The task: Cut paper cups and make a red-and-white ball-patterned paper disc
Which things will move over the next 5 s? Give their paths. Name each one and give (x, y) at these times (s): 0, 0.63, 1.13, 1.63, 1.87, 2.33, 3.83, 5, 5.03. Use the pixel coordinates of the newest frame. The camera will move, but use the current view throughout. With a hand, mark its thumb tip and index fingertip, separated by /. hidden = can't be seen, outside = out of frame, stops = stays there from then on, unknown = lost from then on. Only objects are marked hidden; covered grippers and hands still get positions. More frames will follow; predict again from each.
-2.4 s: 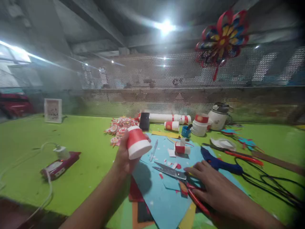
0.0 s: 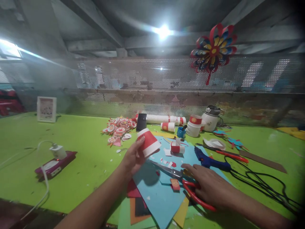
red-and-white paper cup: (149, 142) (142, 135) (145, 138) (146, 141) (147, 142) (145, 143) (145, 142) (147, 143) (147, 143)
scissors with red and yellow handles: (180, 176) (179, 169) (175, 163) (176, 168) (174, 169) (173, 175) (171, 170) (174, 177) (174, 177)
left hand: (145, 137)/(149, 137) (137, 131)/(139, 129) (143, 134)/(146, 133) unknown
right hand: (198, 186)/(182, 170) (181, 181)/(174, 173) (182, 170)/(169, 168) (175, 175)/(170, 175) (173, 177)/(168, 176) (170, 189)/(168, 174) (179, 180)/(170, 178) (173, 187)/(168, 188) (173, 187)/(168, 187)

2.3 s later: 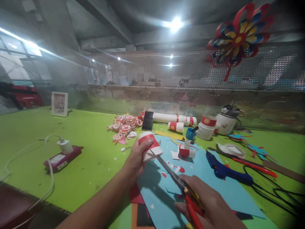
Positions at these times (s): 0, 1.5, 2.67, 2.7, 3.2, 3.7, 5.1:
red-and-white paper cup: (150, 144) (150, 144) (153, 145) (153, 145) (156, 146) (157, 148) (160, 152)
scissors with red and yellow handles: (183, 186) (182, 183) (184, 191) (184, 190) (183, 188) (183, 187) (193, 190)
left hand: (153, 140)/(151, 139) (153, 139)/(154, 136) (147, 134)/(154, 133) (147, 134)/(154, 133) (150, 136)/(155, 135) (152, 138)/(159, 138) (154, 148)/(158, 134)
right hand: (178, 202)/(176, 183) (190, 197)/(178, 189) (181, 202)/(175, 200) (182, 201)/(175, 199) (180, 201)/(172, 194) (181, 197)/(173, 193) (188, 201)/(188, 204)

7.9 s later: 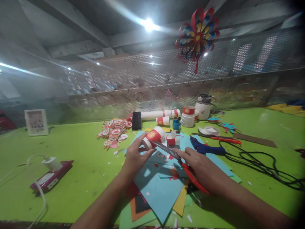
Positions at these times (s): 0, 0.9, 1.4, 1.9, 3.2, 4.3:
left hand: (154, 150)/(147, 133) (149, 143)/(146, 132) (150, 143)/(146, 133) (151, 144)/(146, 134) (150, 142)/(153, 141) (150, 143)/(151, 136)
right hand: (180, 164)/(172, 151) (176, 167)/(170, 157) (175, 169)/(169, 158) (174, 168)/(171, 161) (176, 169)/(171, 161) (173, 169)/(169, 161)

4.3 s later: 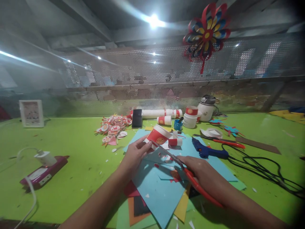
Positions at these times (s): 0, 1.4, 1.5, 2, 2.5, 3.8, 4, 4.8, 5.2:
left hand: (153, 142)/(153, 135) (149, 139)/(150, 133) (150, 139)/(150, 132) (151, 141)/(149, 134) (152, 141)/(152, 135) (149, 140)/(148, 138) (147, 139)/(151, 140) (150, 140)/(148, 139) (151, 141)/(149, 140)
right hand: (176, 172)/(171, 163) (177, 172)/(172, 164) (176, 171)/(172, 163) (179, 170)/(174, 163) (178, 170)/(171, 161) (176, 171)/(172, 170) (175, 171)/(171, 169) (178, 171)/(172, 167) (177, 172)/(172, 166)

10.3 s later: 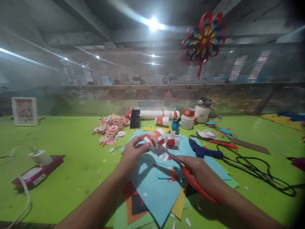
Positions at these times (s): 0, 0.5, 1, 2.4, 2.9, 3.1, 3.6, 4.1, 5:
red-and-white paper cup: (152, 141) (152, 143) (151, 143) (154, 143) (152, 143) (153, 144) (158, 150) (154, 143) hidden
scissors with red and yellow handles: (177, 160) (176, 160) (176, 160) (182, 157) (180, 154) (179, 155) (180, 154) (174, 153) (180, 150)
left hand: (151, 144)/(149, 135) (152, 145)/(148, 136) (153, 145)/(147, 135) (155, 146)/(149, 137) (147, 139)/(148, 134) (155, 145)/(153, 137) (163, 155)/(159, 142) (158, 149)/(150, 137) unknown
right hand: (174, 170)/(176, 173) (173, 171)/(170, 163) (174, 171)/(170, 164) (179, 163)/(173, 158) (179, 161)/(174, 154) (178, 162)/(173, 154) (178, 161)/(175, 153) (178, 161)/(172, 154) (181, 155)/(176, 146)

